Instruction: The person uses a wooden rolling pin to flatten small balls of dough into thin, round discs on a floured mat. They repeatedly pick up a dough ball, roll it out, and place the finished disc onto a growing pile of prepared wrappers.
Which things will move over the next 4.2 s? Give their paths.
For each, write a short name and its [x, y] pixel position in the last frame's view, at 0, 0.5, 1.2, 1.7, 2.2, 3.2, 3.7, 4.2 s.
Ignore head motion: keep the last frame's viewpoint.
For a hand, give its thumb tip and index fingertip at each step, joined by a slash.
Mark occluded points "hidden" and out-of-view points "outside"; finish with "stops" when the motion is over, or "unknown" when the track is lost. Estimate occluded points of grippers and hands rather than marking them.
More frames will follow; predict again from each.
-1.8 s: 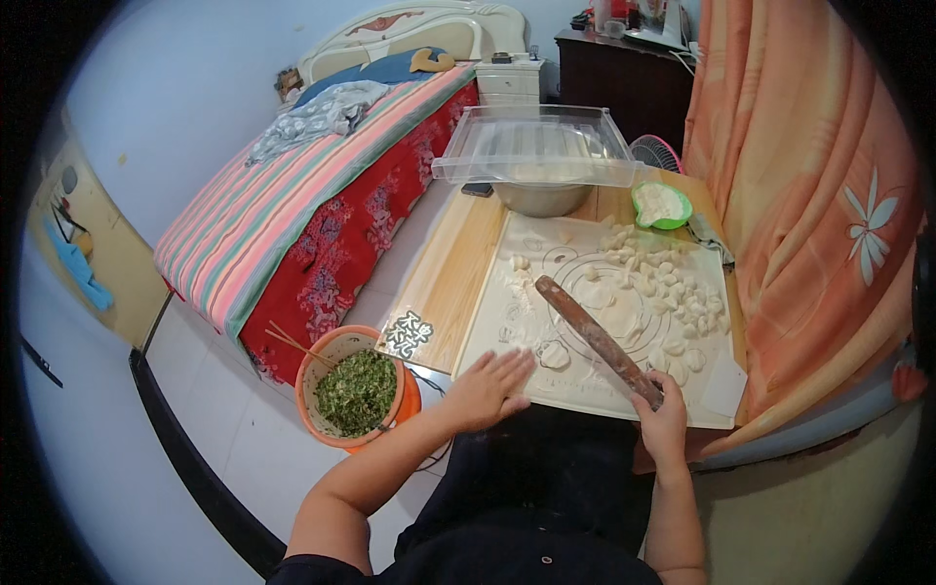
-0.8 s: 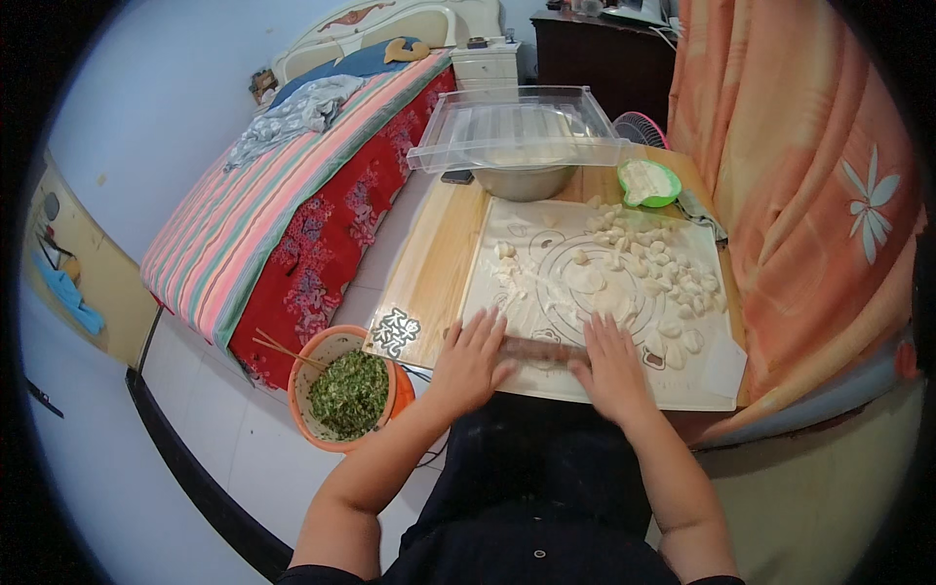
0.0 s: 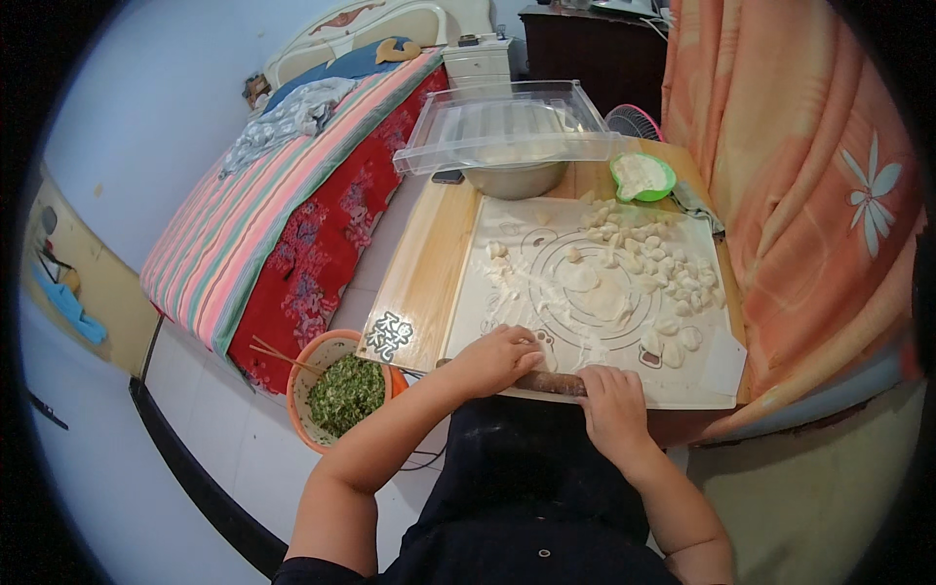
wooden rolling pin: [526, 379] [522, 351] [526, 365] [505, 346] [522, 356] [567, 305] [584, 292] [582, 288]
small piece of white dough: [541, 355] [526, 364] [538, 346] [513, 359] [534, 338] [538, 353] [580, 322] [580, 322]
small piece of white dough: [497, 250] [497, 250] [497, 250] [497, 250] [497, 250] [497, 250] [487, 240] [517, 287]
left hand: [537, 362]/[536, 355] [493, 333]/[480, 303] [526, 348]/[530, 338] [476, 330]/[463, 302] [518, 339]/[534, 326] [534, 411]/[536, 366] [496, 247]/[492, 237] [512, 306]/[518, 294]
right hand: [581, 398]/[582, 375] [551, 346]/[569, 301] [567, 389]/[572, 358] [538, 347]/[558, 303] [561, 376]/[568, 349] [608, 354]/[621, 331] [618, 350]/[634, 331] [618, 344]/[634, 326]

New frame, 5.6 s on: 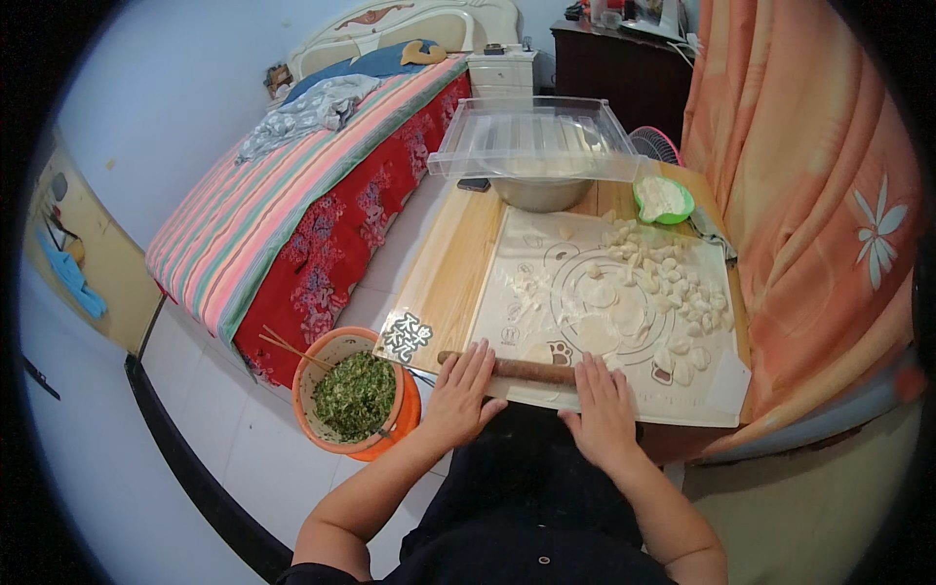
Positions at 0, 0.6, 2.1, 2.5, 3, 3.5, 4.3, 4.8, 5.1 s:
wooden rolling pin: [526, 370] [528, 363] [539, 338] [533, 347] [531, 367] [534, 382] [602, 374] [603, 345] [594, 341]
small piece of white dough: hidden hidden [545, 365] [545, 365] [544, 365] [533, 357] [549, 309] [559, 280] [559, 280]
small piece of white dough: [594, 272] [594, 272] [594, 272] [594, 272] [594, 272] [594, 272] [580, 268] [533, 338] [538, 340]
left hand: [504, 399]/[489, 352] [519, 351]/[520, 331] [527, 310]/[510, 281] [523, 344]/[516, 310] [538, 381]/[555, 360] [536, 346]/[534, 346] [578, 271]/[583, 260] [524, 351]/[536, 330] [538, 382]/[537, 338]
right hand: [564, 412]/[580, 365] [564, 373]/[583, 333] [574, 329]/[606, 293] [570, 365]/[592, 327] [574, 391]/[580, 370] [578, 400]/[580, 379] [650, 413]/[660, 386] [651, 401]/[659, 376] [638, 398]/[649, 377]

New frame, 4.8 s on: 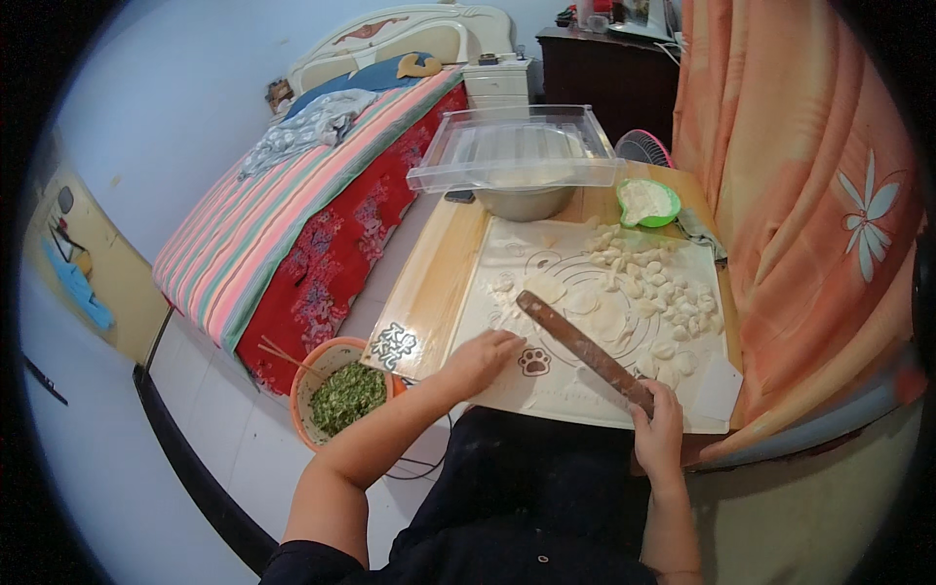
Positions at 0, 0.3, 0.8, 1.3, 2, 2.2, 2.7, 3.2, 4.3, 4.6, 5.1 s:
wooden rolling pin: [586, 352] [578, 348] [554, 356] [534, 348] [520, 388] [524, 390] [561, 395] [519, 363] [523, 366] [520, 384] [513, 352]
small piece of white dough: [518, 347] [523, 348] [532, 351] [541, 354] [546, 361] [521, 325] [518, 363] [522, 378] [533, 367] [536, 364] [512, 375]
left hand: [509, 359]/[521, 338] [523, 389]/[522, 346] [515, 379]/[523, 349] [513, 337]/[497, 301] [542, 368]/[542, 363] [520, 341]/[517, 337] [515, 363]/[528, 348] [488, 340]/[483, 316] [493, 354]/[488, 325] [529, 376]/[536, 369] [493, 330]/[486, 303]
right hand: [637, 409]/[645, 384] [623, 406]/[634, 384] [598, 395]/[608, 371] [563, 336]/[590, 298] [577, 405]/[575, 380] [579, 406]/[580, 381] [622, 413]/[625, 387] [566, 373]/[573, 338] [561, 385]/[576, 348] [572, 414]/[569, 390] [545, 364]/[567, 324]

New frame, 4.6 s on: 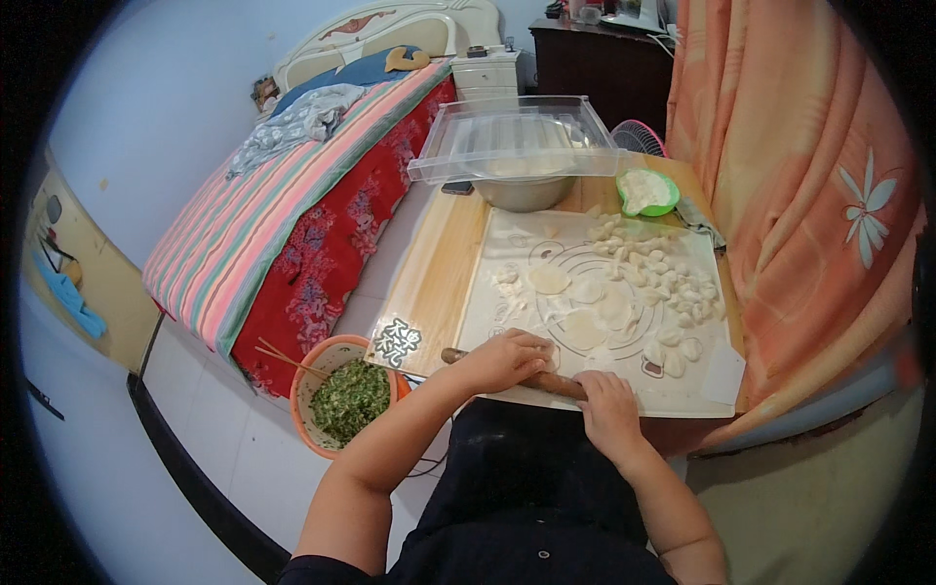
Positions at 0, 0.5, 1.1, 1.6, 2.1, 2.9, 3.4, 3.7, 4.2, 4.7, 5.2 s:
wooden rolling pin: [529, 376] [521, 344] [519, 365] [516, 347] [521, 355] [597, 305] [663, 299] [657, 299] [663, 294] [662, 293] [644, 291]
small piece of white dough: [544, 355] [521, 368] [522, 351] [519, 376] [509, 378] [530, 364] [563, 297] [599, 270] [573, 282] stops
small piece of white dough: hidden hidden hidden hidden hidden hidden hidden hidden [636, 329] [545, 352] hidden
left hand: [538, 367]/[544, 360] [499, 322]/[491, 295] [509, 355]/[523, 346] [494, 341]/[484, 308] [513, 401]/[511, 358] [520, 361]/[516, 347] [561, 298]/[565, 291] [600, 278]/[604, 268] [606, 342]/[619, 331] [529, 356]/[540, 342] [549, 396]/[539, 349]
right hand: [583, 404]/[579, 380] [553, 355]/[574, 315] [558, 388]/[559, 362] [548, 371]/[565, 327] [565, 387]/[565, 367] [623, 358]/[611, 356] [661, 367]/[656, 352] [658, 369]/[654, 353] [656, 364]/[655, 348] [655, 355]/[657, 342] [646, 355]/[647, 342]

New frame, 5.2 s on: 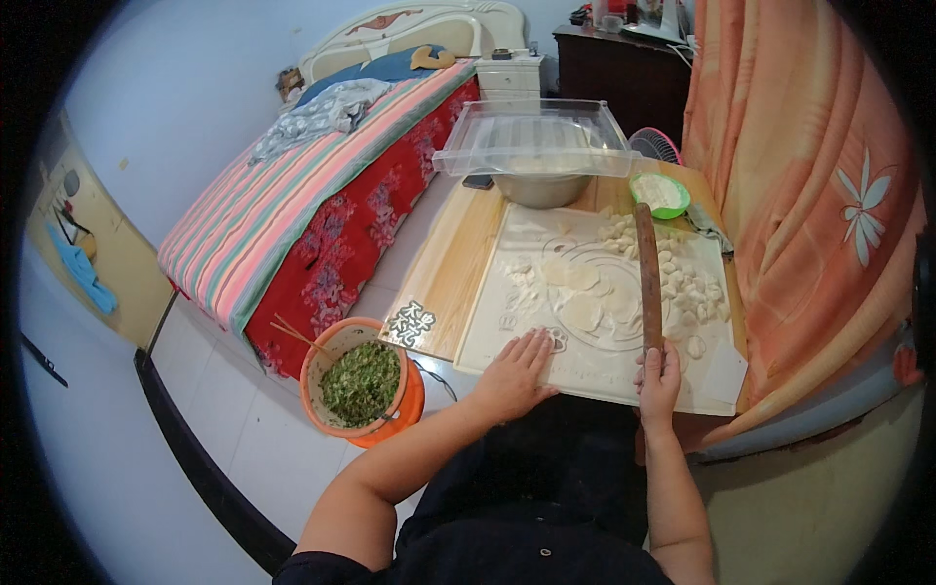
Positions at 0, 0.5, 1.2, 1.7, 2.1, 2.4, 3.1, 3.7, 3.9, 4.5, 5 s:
wooden rolling pin: [651, 287] [555, 330] [543, 357] [535, 352] [531, 366] [539, 356] [530, 328] [526, 355] [523, 364] [550, 366] [553, 365]
small piece of white dough: hidden hidden hidden [539, 343] [539, 343] [539, 343] [539, 343] [527, 336] [525, 334] [544, 344] [538, 286]
left hand: [554, 384]/[548, 338] [532, 350]/[536, 315] [534, 356]/[532, 327] [523, 342]/[525, 315] [519, 362]/[519, 320] [520, 347]/[520, 326] [507, 302]/[500, 279] [498, 345]/[489, 315] [521, 346]/[520, 321] [540, 344]/[537, 341] [611, 306]/[621, 289]
right hand: [650, 348]/[652, 337] [590, 371]/[598, 341] [589, 374]/[601, 339] [573, 357]/[591, 318] [559, 409]/[588, 360] [579, 369]/[587, 337] [562, 321]/[581, 287] [565, 371]/[572, 338] [571, 382]/[570, 359] [612, 380]/[604, 359] [608, 382]/[603, 358]

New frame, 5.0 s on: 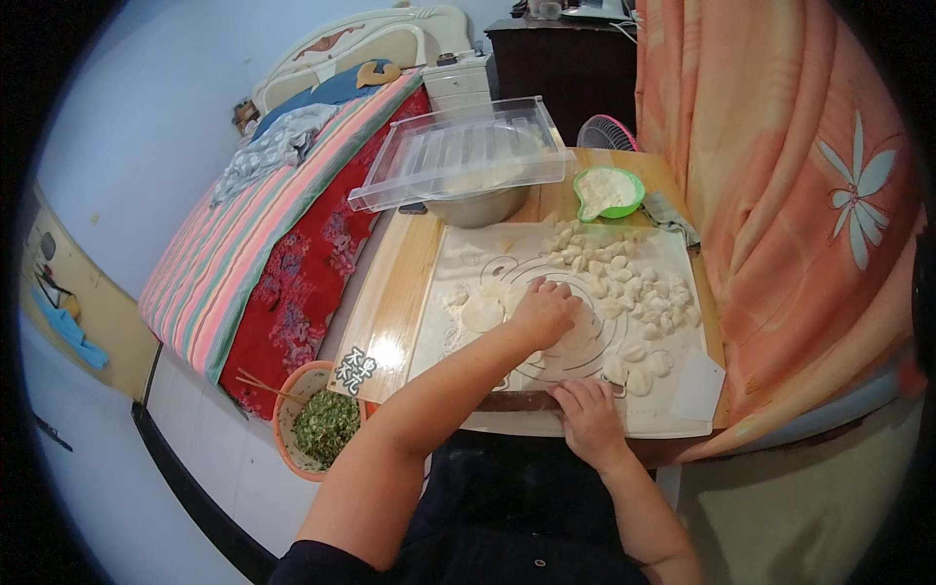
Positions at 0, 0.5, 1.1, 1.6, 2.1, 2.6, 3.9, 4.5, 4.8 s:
wooden rolling pin: [500, 401] [499, 393] [507, 393] [528, 359] [557, 347] [571, 358] [505, 378] [536, 315] [553, 323]
small piece of white dough: hidden hidden [554, 249] [430, 296] [473, 336] [512, 371] [507, 389] [517, 407] [473, 343]
left hand: [565, 323]/[574, 303] [498, 296]/[496, 289] [556, 277]/[558, 260] [448, 305]/[444, 285] [531, 415]/[523, 370] [518, 383]/[513, 365] [477, 378]/[460, 338] [513, 426]/[519, 401] [474, 357]/[469, 332]
right hand: [564, 411]/[553, 389] [559, 409]/[554, 385] [560, 410]/[556, 385] [580, 394]/[585, 369] [604, 406]/[615, 380] [619, 415]/[631, 389] [542, 392]/[546, 358] [588, 361]/[580, 364] [600, 369]/[588, 374]

